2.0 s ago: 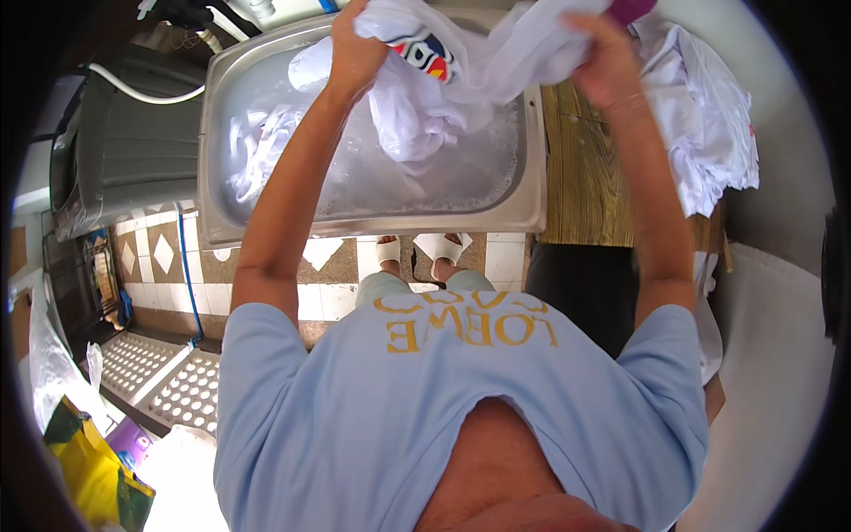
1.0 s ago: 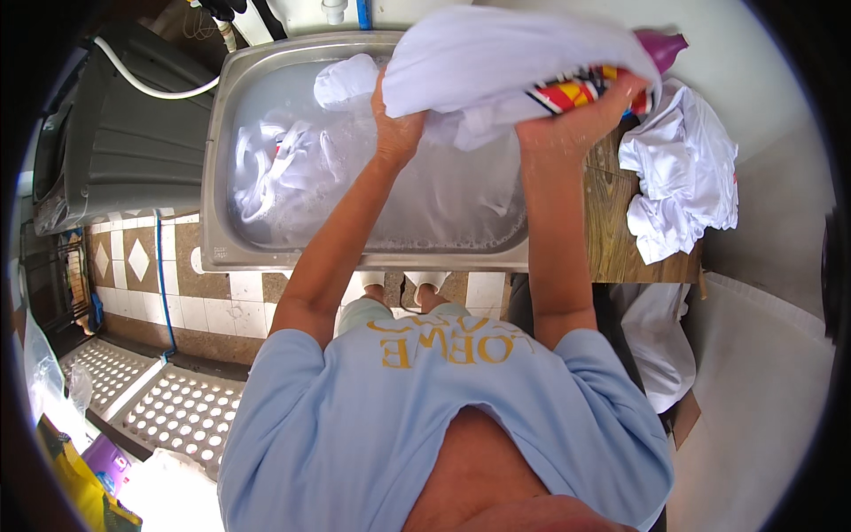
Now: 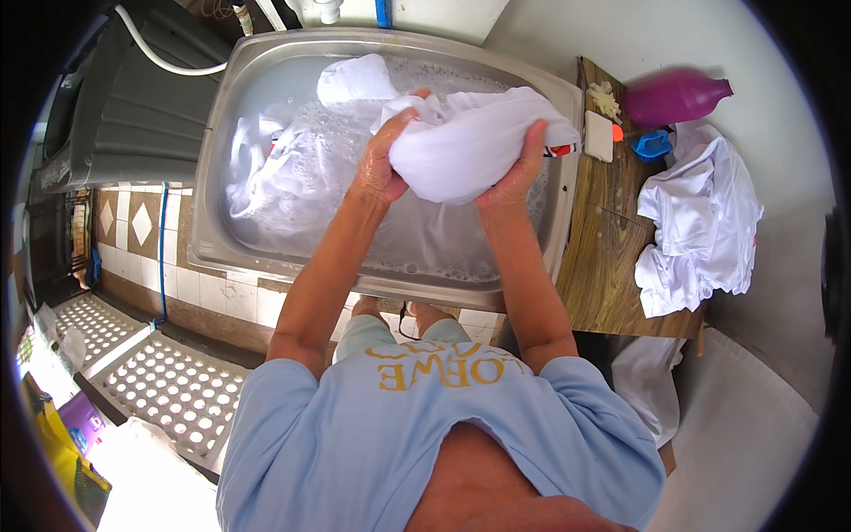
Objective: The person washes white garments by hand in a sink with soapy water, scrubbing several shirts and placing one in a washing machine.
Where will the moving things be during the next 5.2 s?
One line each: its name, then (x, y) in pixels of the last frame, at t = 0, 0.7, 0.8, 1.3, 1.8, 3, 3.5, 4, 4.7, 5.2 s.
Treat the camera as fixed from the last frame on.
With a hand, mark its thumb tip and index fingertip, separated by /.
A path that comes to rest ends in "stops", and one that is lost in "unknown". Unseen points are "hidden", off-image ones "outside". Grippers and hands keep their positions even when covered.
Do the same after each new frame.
white T-shirt with colorful logo: (468, 144) (454, 155) (456, 151) (495, 152) (435, 148) (148, 225) (95, 279) (118, 312) (78, 289) (62, 282)
left hand: (411, 109)/(428, 100) (417, 127)/(415, 105) (421, 130)/(418, 111) (489, 174)/(499, 161) (509, 205)/(516, 199) (152, 281)/(137, 229) (66, 345)/(83, 336) (87, 373)/(101, 372) (65, 316)/(71, 310) (50, 306)/(54, 309)
right hand: (537, 123)/(504, 97) (484, 126)/(482, 92) (484, 122)/(487, 86) (471, 98)/(449, 110) (401, 146)/(408, 142) (115, 77)/(141, 122) (46, 229)/(68, 207) (89, 268)/(105, 266) (49, 277)/(44, 271) (48, 262)/(47, 254)

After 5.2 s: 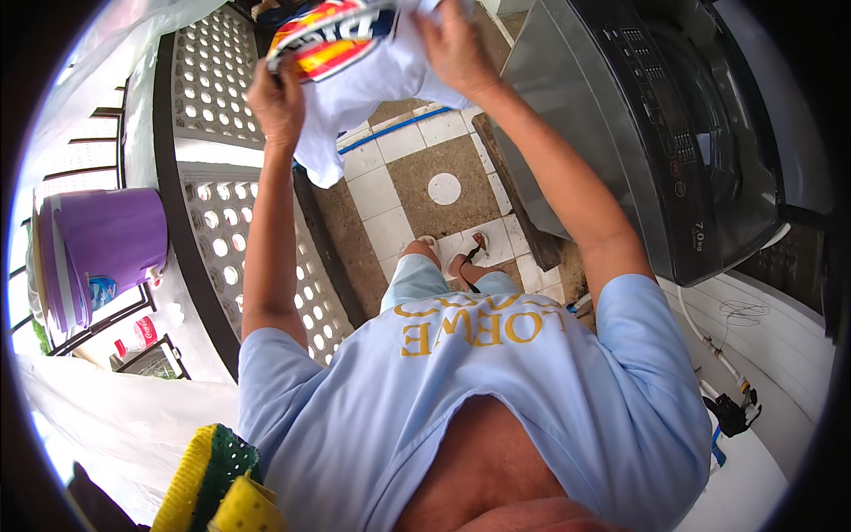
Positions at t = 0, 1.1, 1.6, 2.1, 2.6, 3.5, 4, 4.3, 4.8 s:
white T-shirt with colorful logo: (362, 66) outside hidden (720, 102) (737, 198) hidden hidden hidden hidden
white T-shirt with logo and black label: (629, 431) (629, 431) (629, 431) (629, 431) (629, 431) (629, 431) (622, 427) (627, 438) (634, 452)
left hand: (293, 53)/(287, 64) (310, 9)/(340, 14) unknown

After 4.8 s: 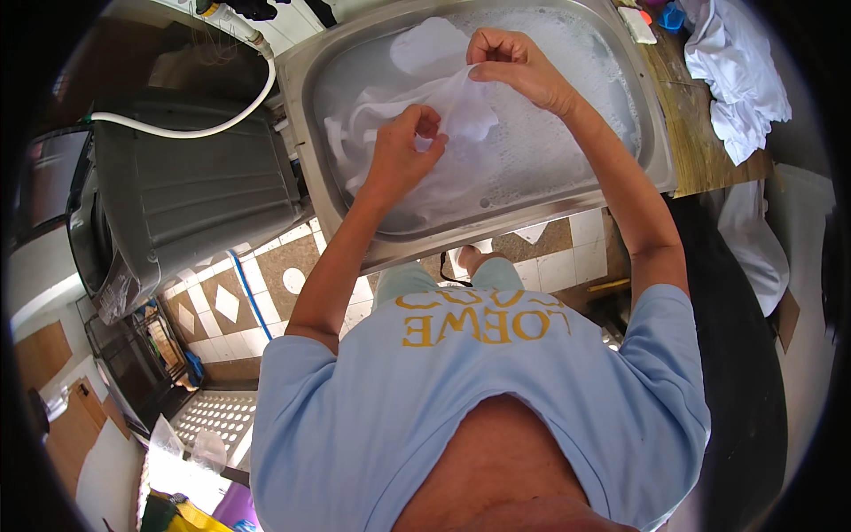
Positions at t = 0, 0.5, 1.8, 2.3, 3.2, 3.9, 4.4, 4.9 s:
white T-shirt with logo and black label: (432, 133) (426, 133) (457, 118) (457, 122) (444, 122) (501, 93) (462, 109) (472, 121)
left hand: (444, 140)/(436, 120) (413, 67)/(422, 69) (434, 86)/(436, 83) (432, 89)/(436, 86) (431, 74)/(435, 71) (535, 12)/(522, 28) (540, 45)/(533, 48) (512, 41)/(506, 45)
right hand: (476, 74)/(485, 71) (474, 89)/(466, 81) outside outside (475, 71)/(474, 87) (543, 44)/(543, 54) (535, 43)/(524, 57) (521, 38)/(512, 54)

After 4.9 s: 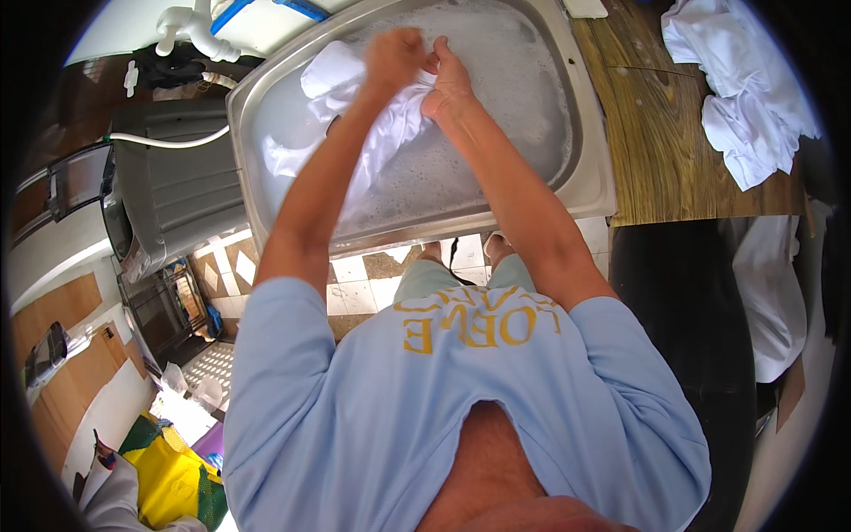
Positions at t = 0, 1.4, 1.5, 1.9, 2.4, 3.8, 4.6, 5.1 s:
white T-shirt with logo and black label: (379, 133) (384, 117) (388, 116) (411, 126) (401, 90) (356, 131) (386, 112) (375, 112)
left hand: (422, 44)/(416, 49) (413, 16)/(387, 45) (417, 19)/(390, 47) (424, 75)/(418, 60) (405, 14)/(412, 20) (436, 31)/(431, 43) (368, 64)/(370, 82) (316, 58)/(340, 62)
right hand: (443, 37)/(429, 57) (460, 16)/(457, 44) (464, 12)/(459, 39) (453, 55)/(464, 51) (458, 25)/(442, 24) (437, 25)/(423, 42) (432, 15)/(443, 47) (394, 55)/(400, 59)

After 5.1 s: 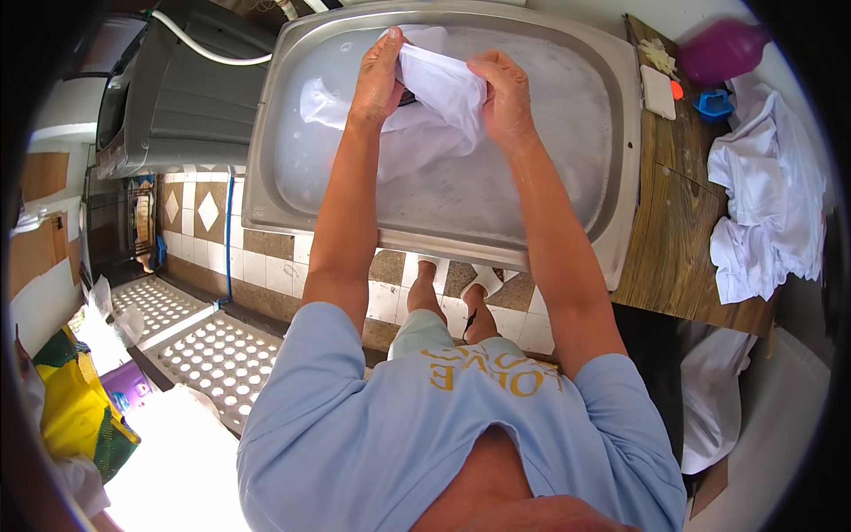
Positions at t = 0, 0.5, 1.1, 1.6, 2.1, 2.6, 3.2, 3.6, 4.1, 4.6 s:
white T-shirt with logo and black label: (425, 109) (428, 112) (443, 102) (473, 84) (506, 80) (493, 87) (408, 112) (442, 107) (435, 113) (437, 104)
left hand: (393, 31)/(412, 46) (409, 37)/(420, 47) (448, 44)/(455, 43) (631, 48)/(626, 47) (651, 98)/(646, 94) (530, 10)/(530, 16) (526, 64)/(503, 78) (470, 41)/(468, 68) (536, 63)/(529, 68) (540, 55)/(525, 61)
right hand: (473, 63)/(476, 70) (475, 68)/(487, 70) (491, 59)/(502, 60) (569, 90)/(554, 64) (601, 90)/(586, 60) (563, 50)/(534, 34) (506, 62)/(496, 66) (509, 53)/(493, 60) (552, 64)/(527, 63) (549, 67)/(522, 60)

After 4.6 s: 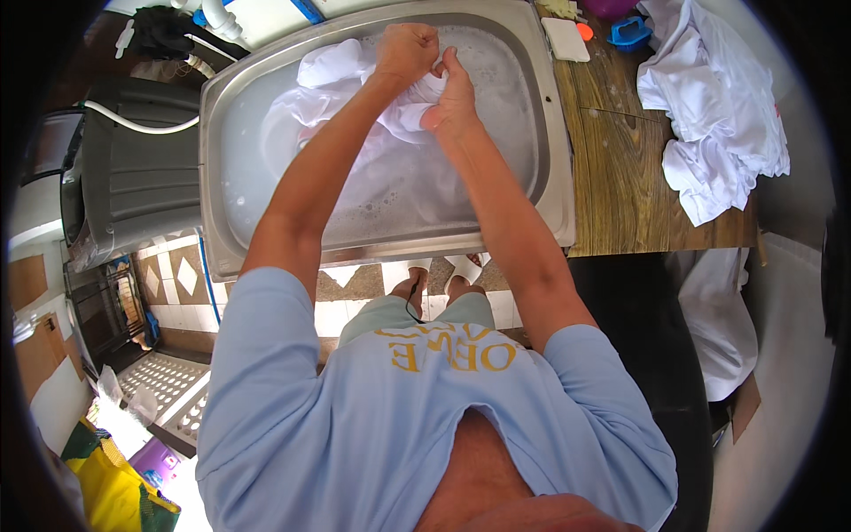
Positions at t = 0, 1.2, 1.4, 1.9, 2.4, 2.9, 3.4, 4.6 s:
white T-shirt with logo and black label: (359, 117) (385, 109) (386, 117) (395, 107) (373, 128) (371, 119) (383, 127) (374, 116)
left hand: (444, 41)/(431, 51) (431, 47)/(410, 60) (423, 72)/(406, 77) (416, 47)/(416, 54) (472, 46)/(473, 47) (491, 58)/(486, 56) (472, 40)/(470, 43) (511, 57)/(497, 72)
right hand: (456, 49)/(429, 50) (494, 37)/(483, 48) (459, 69)/(474, 68) (471, 49)/(466, 57) (470, 46)/(452, 47) (491, 57)/(476, 67) (480, 41)/(469, 55) (495, 50)/(483, 61)

